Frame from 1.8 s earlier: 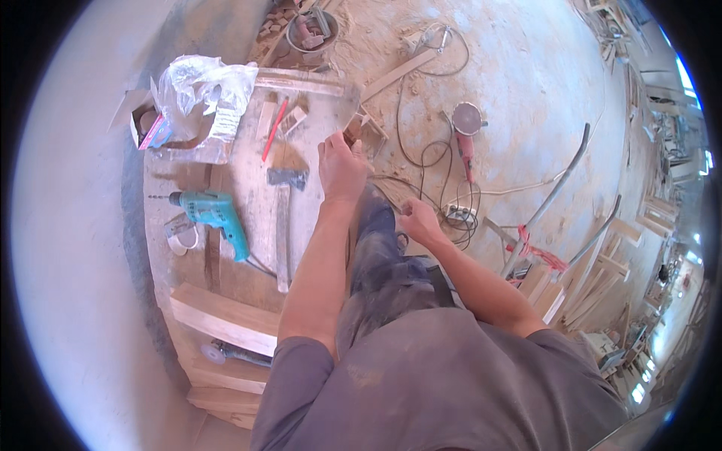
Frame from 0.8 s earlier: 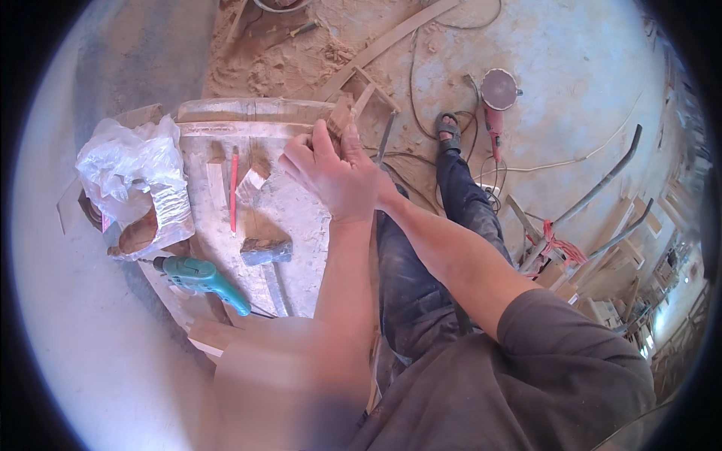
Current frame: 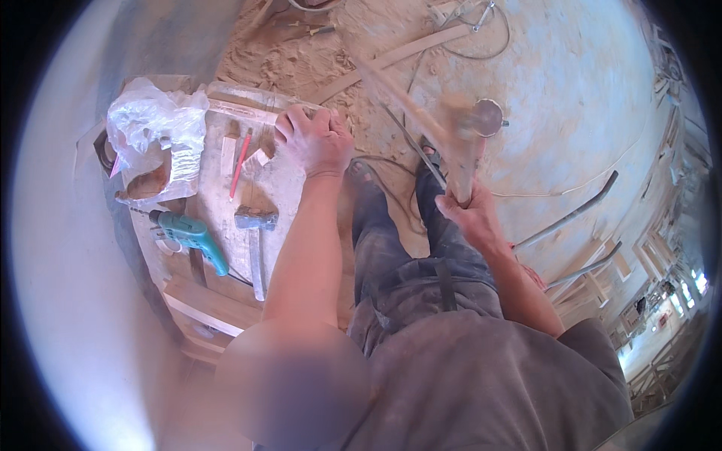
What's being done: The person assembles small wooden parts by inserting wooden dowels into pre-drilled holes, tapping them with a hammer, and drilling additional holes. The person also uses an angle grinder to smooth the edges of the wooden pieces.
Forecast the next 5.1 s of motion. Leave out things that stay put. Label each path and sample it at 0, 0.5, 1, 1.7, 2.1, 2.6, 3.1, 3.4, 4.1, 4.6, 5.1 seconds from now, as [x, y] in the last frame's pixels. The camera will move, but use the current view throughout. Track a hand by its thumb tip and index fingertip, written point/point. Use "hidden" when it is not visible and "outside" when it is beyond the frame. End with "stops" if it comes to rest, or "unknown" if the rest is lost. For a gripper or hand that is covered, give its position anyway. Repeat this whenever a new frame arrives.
wooden frame saw: [423, 118] [466, 98] [472, 109] [407, 68] [462, 91] [469, 108] [370, 107] hidden hidden hidden hidden
small wooden wedge: hidden hidden hidden hidden hidden hidden hidden hidden hidden [214, 250] [133, 227]
left hand: [334, 115]/[328, 120] [334, 117]/[329, 123] [334, 120]/[330, 125] [338, 120]/[331, 124] [338, 120]/[333, 122] [334, 116]/[330, 120] [335, 116]/[326, 122] [341, 114]/[332, 118] [310, 201]/[309, 204] [222, 248]/[225, 256] [137, 219]/[144, 227]
right hand: [438, 198]/[450, 199] [481, 204]/[481, 214] [490, 235]/[502, 242] [409, 152]/[428, 163] [479, 204]/[497, 220] [482, 221]/[504, 243] [377, 147]/[386, 148] [346, 161]/[344, 149] [255, 116]/[248, 97] [180, 121]/[173, 113] [170, 130]/[162, 131]

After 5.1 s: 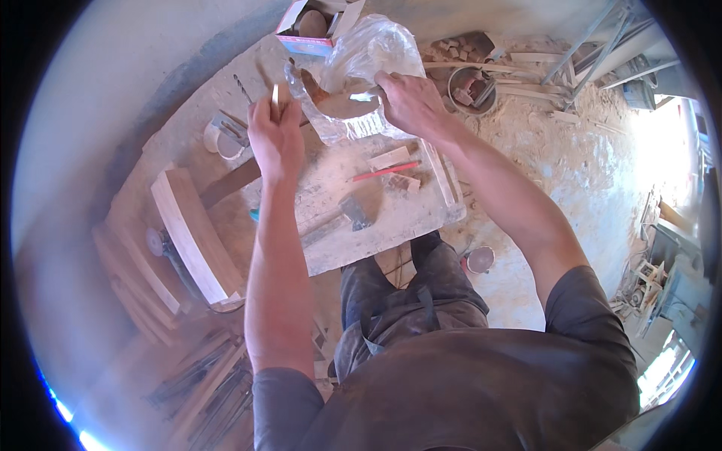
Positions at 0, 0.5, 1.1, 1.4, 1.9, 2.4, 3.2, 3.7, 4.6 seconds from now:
small wooden wedge: [276, 101] [308, 54] [311, 54] [285, 67] [326, 108] [340, 112] [330, 123] stops
glue spreader stick: [368, 95] [367, 91] [366, 87] [366, 85] [367, 92] [373, 98] [361, 116] [377, 96] [366, 99]
left hand: [295, 104]/[283, 115] [319, 60]/[311, 63] [320, 63]/[311, 63] [302, 74]/[295, 79] [320, 115]/[339, 119] [337, 120]/[346, 122] [339, 134]/[331, 128] [327, 131]/[327, 127] [319, 120]/[322, 125]
right hand: [393, 96]/[382, 85] [385, 103]/[387, 102] [358, 108]/[365, 106] [397, 86]/[399, 96] [405, 104]/[404, 100] [406, 121]/[405, 111] [398, 138]/[395, 127] [409, 117]/[404, 108] [402, 115]/[401, 112]

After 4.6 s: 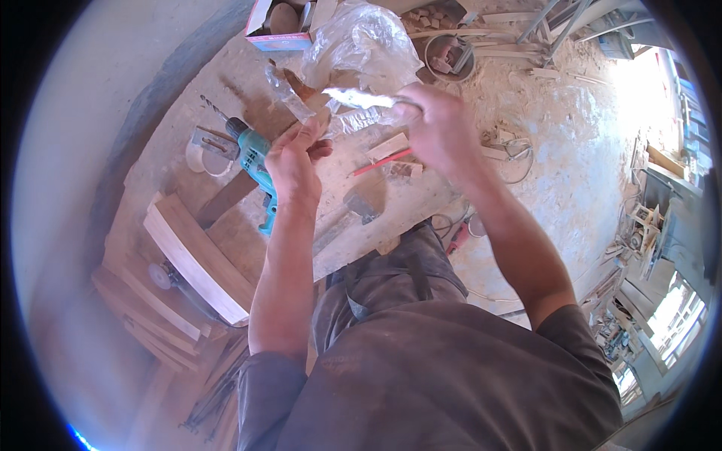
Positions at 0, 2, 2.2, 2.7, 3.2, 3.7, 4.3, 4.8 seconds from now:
small wooden wedge: [320, 120] [305, 270] [318, 288] [294, 340] [261, 343] [254, 336] stops
left hand: [310, 122]/[314, 126] [261, 280]/[245, 269] [221, 281]/[195, 280] [219, 260]/[186, 258] [223, 251]/[181, 248] [218, 251]/[182, 252] [224, 258]/[185, 255] [223, 259]/[185, 256]
right hand: [401, 108]/[400, 104] [328, 263]/[329, 250] [341, 278]/[341, 269] [305, 325]/[303, 320] [266, 317]/[262, 314] [262, 308]/[259, 310] [252, 313]/[256, 310] [246, 311]/[254, 309]

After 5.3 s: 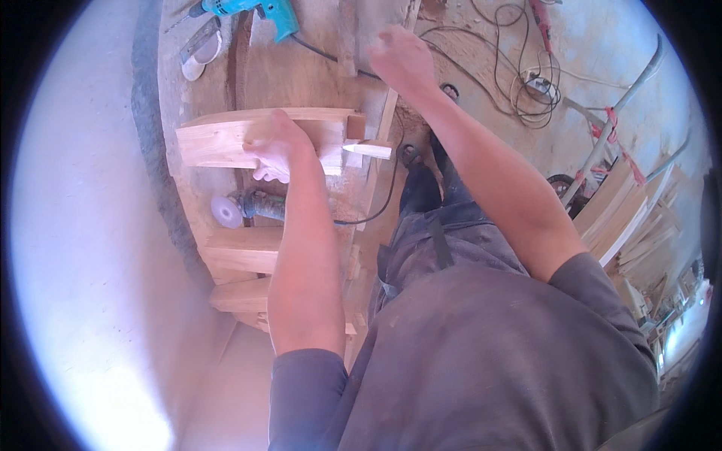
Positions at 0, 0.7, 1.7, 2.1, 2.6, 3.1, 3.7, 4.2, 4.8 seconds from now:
small wooden wedge: [368, 150] [368, 150] [368, 150] [368, 150] [368, 150] [368, 150] [82, 254] [144, 222] [149, 228]
hatchet with wooden handle: [347, 34] [415, 78] [444, 211] [464, 206] [438, 176] [528, 162] [511, 104] [491, 9] [87, 145]
curved wooden assembly: [266, 139] [268, 140] [260, 132] [248, 136] [247, 137] [244, 138] [109, 213] [153, 245] [155, 267]
left hand: [279, 113]/[246, 151] [274, 114]/[243, 157] [261, 101]/[238, 142] [254, 103]/[235, 138] [247, 115]/[230, 152] [297, 160]/[312, 121] [179, 202]/[59, 234] [234, 236]/[136, 231] [233, 239]/[136, 245]
right hand: [370, 47]/[381, 37] [392, 71]/[405, 68] [422, 209]/[424, 212] [430, 202]/[435, 207] [413, 192]/[422, 191] [513, 155]/[515, 160] [489, 132]/[494, 141] [374, 208]/[407, 181] [192, 432]/[81, 378]

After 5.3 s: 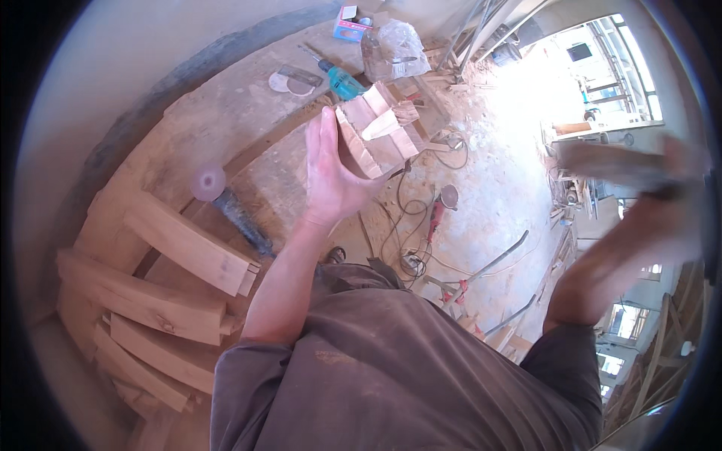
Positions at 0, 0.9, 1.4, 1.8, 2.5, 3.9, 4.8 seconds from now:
small wooden wedge: [390, 121] [380, 132] [387, 126] [388, 130] [388, 137] [414, 126] [403, 130]
hatchet with wooden handle: [626, 166] [455, 139] [545, 198] [647, 211] [461, 156] [691, 239] [689, 244]
curved wooden assembly: [375, 135] [373, 141] [370, 138] [370, 136] [379, 141] [395, 131] [387, 134]
left hand: [383, 167]/[328, 105] [383, 169]/[329, 109] [382, 166]/[329, 108] [380, 169]/[332, 112] [391, 169]/[341, 112] [402, 166]/[358, 109] [395, 166]/[346, 113]
right hand: [580, 167]/[574, 161] [462, 208]/[473, 192] [550, 184]/[554, 165] unknown

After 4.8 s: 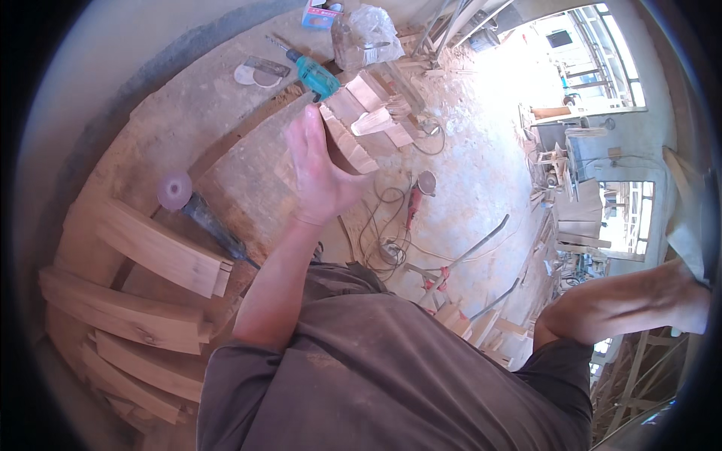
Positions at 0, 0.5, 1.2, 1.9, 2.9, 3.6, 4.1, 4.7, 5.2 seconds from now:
small wooden wedge: [379, 118] [398, 134] [387, 127] [356, 121] [340, 131] [351, 138] [363, 142] [347, 142] [323, 136]
hatchet with wooden handle: [690, 250] [509, 180] [618, 237] [426, 165] [410, 166] [413, 163] [415, 168] [413, 161] [407, 158]
curved wooden assembly: [361, 124] [368, 135] [359, 131] [352, 125] [337, 133] [341, 134] [344, 137] [343, 135] [329, 135]
left hand: [371, 158]/[314, 103] [382, 168]/[325, 117] [381, 167]/[313, 116] [379, 171]/[301, 126] [335, 180]/[302, 81] [339, 183]/[304, 87] [345, 183]/[312, 90] [351, 184]/[325, 109] [333, 179]/[318, 110]

